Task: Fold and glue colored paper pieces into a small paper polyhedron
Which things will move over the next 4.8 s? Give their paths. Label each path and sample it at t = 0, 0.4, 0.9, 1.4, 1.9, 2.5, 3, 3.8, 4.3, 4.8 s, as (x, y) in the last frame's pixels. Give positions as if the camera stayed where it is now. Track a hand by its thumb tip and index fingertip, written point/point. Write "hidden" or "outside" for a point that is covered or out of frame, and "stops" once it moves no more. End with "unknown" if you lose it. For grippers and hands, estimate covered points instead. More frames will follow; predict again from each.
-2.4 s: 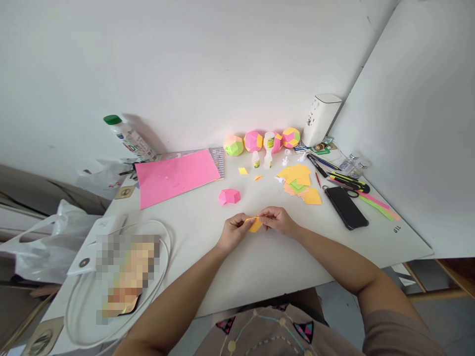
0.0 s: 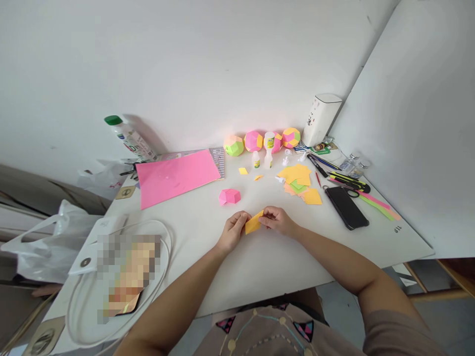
left hand: (248, 214)/(249, 223) (259, 225)/(256, 222) (254, 221)/(249, 220) (255, 222)/(256, 214) (255, 221)/(259, 218) (255, 223)/(258, 212) (254, 223)/(260, 215) (255, 222)/(260, 217) (256, 223)/(261, 218) (256, 223)/(261, 221)

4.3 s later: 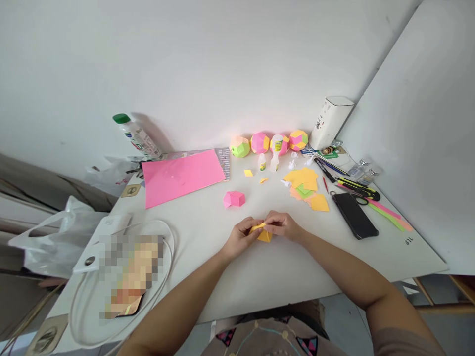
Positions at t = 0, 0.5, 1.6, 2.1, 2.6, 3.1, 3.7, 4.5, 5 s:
left hand: (261, 229)/(266, 223) (261, 228)/(266, 226) (261, 227)/(264, 233) (261, 228)/(261, 236) (255, 222)/(259, 220) (260, 227)/(262, 219) (259, 228)/(264, 221) stops

